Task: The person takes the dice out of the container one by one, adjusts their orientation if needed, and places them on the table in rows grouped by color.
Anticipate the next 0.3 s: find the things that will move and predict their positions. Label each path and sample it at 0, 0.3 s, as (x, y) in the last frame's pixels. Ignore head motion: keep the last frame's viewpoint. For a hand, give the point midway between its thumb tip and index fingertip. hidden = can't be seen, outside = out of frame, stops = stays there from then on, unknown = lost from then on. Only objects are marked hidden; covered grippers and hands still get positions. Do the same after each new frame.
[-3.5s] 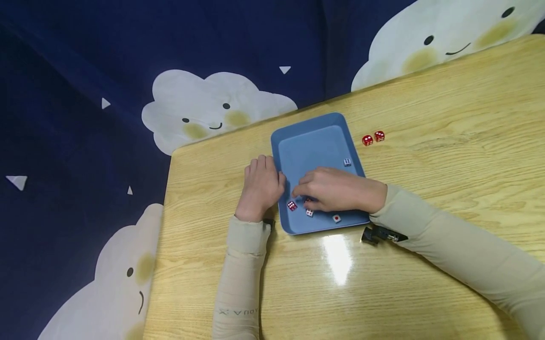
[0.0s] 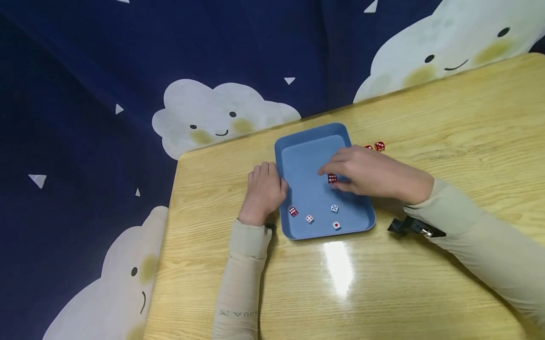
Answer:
red translucent die: (332, 178) (343, 171)
right hand: (328, 181) (339, 174)

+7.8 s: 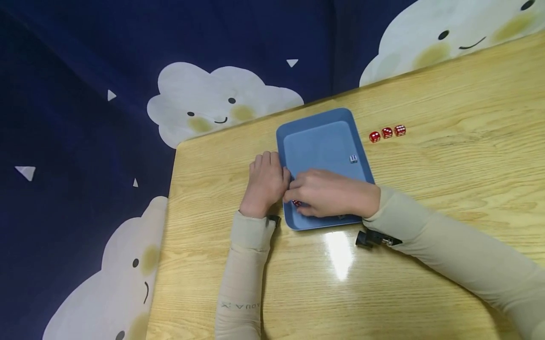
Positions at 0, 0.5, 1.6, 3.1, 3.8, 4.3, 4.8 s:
right hand: (294, 208) (297, 211) (296, 209) (299, 207) (299, 207) (297, 207) (300, 198)

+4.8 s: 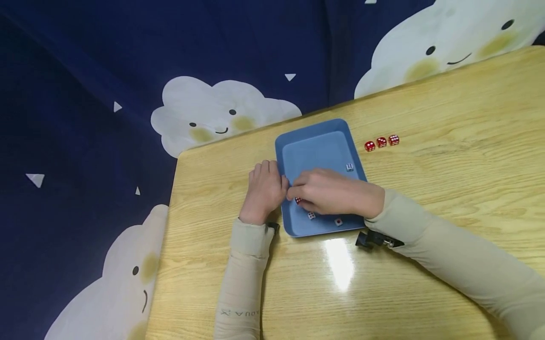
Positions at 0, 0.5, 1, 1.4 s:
red translucent die: (298, 200) (312, 185) (333, 172) (348, 159)
right hand: (299, 204) (310, 189) (331, 174) (346, 161)

